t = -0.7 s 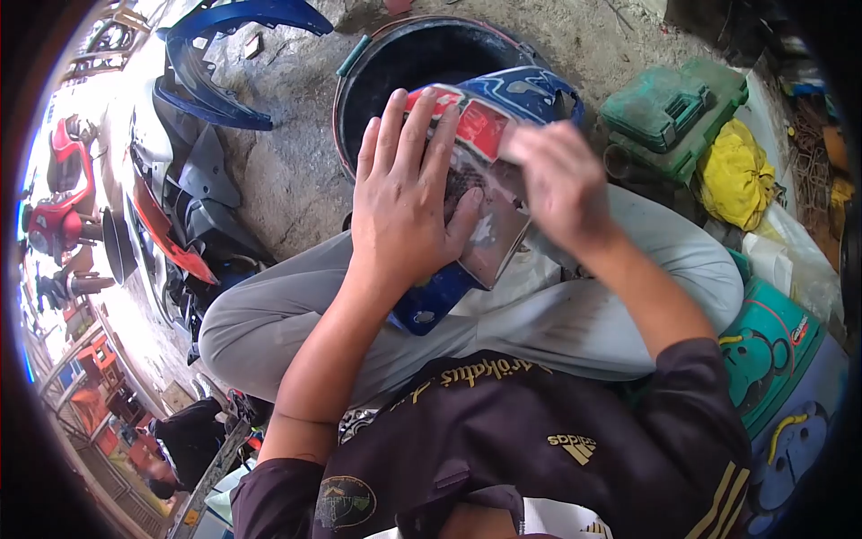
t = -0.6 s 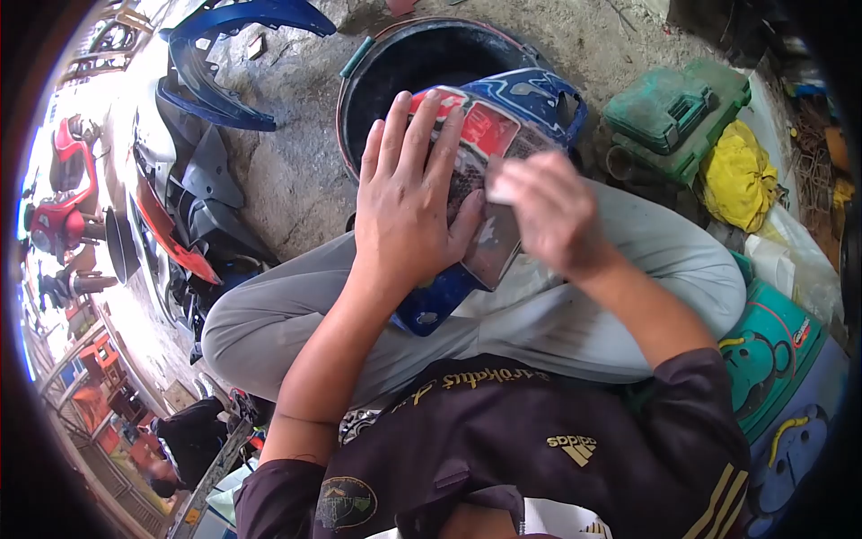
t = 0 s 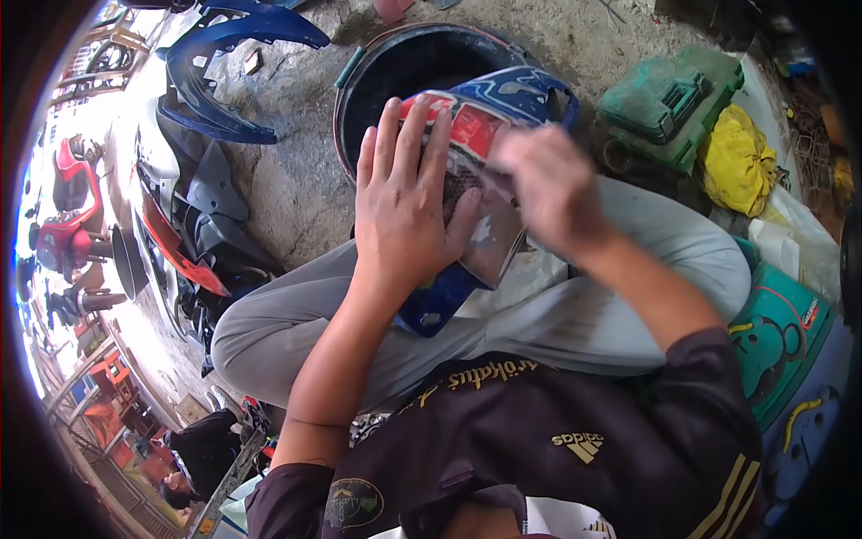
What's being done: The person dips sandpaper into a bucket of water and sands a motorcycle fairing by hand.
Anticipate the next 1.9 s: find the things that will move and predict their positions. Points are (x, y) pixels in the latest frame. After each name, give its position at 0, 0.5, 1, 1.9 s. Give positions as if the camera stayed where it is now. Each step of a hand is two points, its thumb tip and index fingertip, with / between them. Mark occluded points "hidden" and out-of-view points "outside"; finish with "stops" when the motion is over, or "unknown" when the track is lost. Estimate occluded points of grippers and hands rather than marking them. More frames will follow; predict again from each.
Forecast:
small piece of sandpaper: (500, 151) (485, 177) (495, 151) (513, 126)
left hand: (467, 194)/(445, 107) (465, 191)/(445, 107) (462, 189)/(446, 106) (451, 180)/(442, 108)

